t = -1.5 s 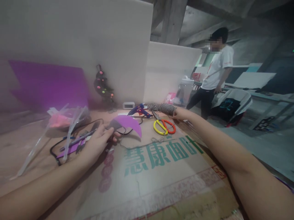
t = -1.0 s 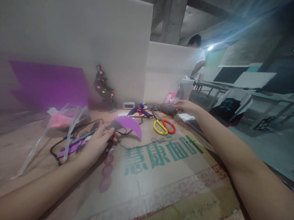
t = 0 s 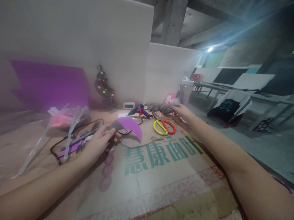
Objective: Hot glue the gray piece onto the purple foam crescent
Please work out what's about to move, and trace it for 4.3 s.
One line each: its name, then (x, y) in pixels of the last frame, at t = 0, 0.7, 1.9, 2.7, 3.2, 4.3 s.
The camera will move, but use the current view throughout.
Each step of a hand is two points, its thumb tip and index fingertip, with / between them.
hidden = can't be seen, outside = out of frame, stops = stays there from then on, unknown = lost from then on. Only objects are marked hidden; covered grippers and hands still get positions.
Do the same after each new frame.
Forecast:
right hand: (169, 109)/(170, 107) (164, 116)/(164, 114) (194, 79)/(197, 75) (166, 104)/(165, 100) (173, 109)/(171, 104) (169, 110)/(169, 110)

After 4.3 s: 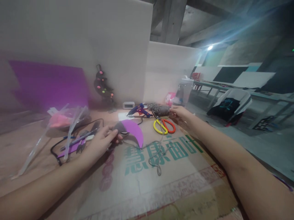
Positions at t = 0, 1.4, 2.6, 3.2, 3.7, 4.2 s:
purple foam crescent with gray wrapped end: (130, 126) (132, 128) (129, 131) (130, 133) (131, 134) (130, 135)
blue hot glue gun: (139, 109) (139, 109) (139, 109) (139, 109) (140, 109) (152, 106)
left hand: (119, 130)/(119, 131) (120, 131)/(120, 130) (120, 130)/(117, 139) (120, 132)/(120, 139) (121, 133)/(120, 140) (121, 132)/(118, 142)
right hand: (169, 109)/(169, 109) (144, 123)/(143, 125) (139, 138)/(142, 142) (150, 115)/(149, 109) (142, 113)/(143, 110) (146, 111)/(146, 116)

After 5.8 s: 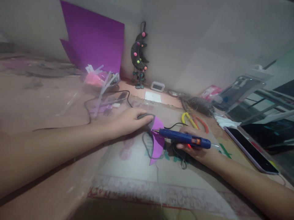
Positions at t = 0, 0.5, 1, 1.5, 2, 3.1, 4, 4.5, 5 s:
blue hot glue gun: (185, 139) (183, 140) (182, 140) (182, 141) (182, 141) (184, 141) (186, 140) (187, 137) (190, 133)
right hand: (175, 145)/(181, 143) (173, 146)/(179, 142) (173, 146)/(179, 143) (173, 146)/(179, 142) (173, 145)/(179, 142) (174, 147)/(180, 142) (176, 144)/(182, 140) (177, 141)/(182, 138) (180, 136)/(182, 135)

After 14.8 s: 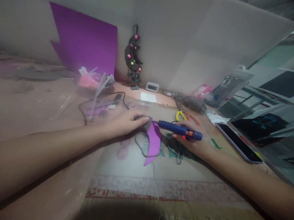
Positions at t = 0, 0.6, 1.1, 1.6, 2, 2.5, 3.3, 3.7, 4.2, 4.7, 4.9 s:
purple foam crescent with gray wrapped end: (153, 134) (153, 134) (154, 133) (154, 131) (153, 133) (151, 135) (151, 135) (151, 135) (152, 135) (154, 120) (155, 118)
blue hot glue gun: (181, 130) (181, 128) (184, 128) (184, 128) (183, 130) (181, 134) (179, 135) (180, 134) (180, 131) (188, 116) (191, 104)
left hand: (149, 119)/(142, 126) (149, 120)/(141, 126) (149, 119)/(143, 125) (148, 116)/(144, 123) (148, 117)/(140, 124) (148, 118)/(139, 124) (149, 119)/(140, 125) (149, 119)/(140, 125) (149, 119)/(140, 125) (144, 107)/(136, 117) (142, 105)/(135, 115)
right hand: (172, 134)/(174, 130) (174, 131)/(176, 128) (176, 131)/(178, 127) (176, 132)/(176, 129) (175, 134)/(176, 129) (173, 137)/(174, 133) (172, 138)/(173, 134) (171, 137)/(173, 133) (172, 135)/(174, 131) (182, 119)/(178, 122) (182, 110)/(179, 109)

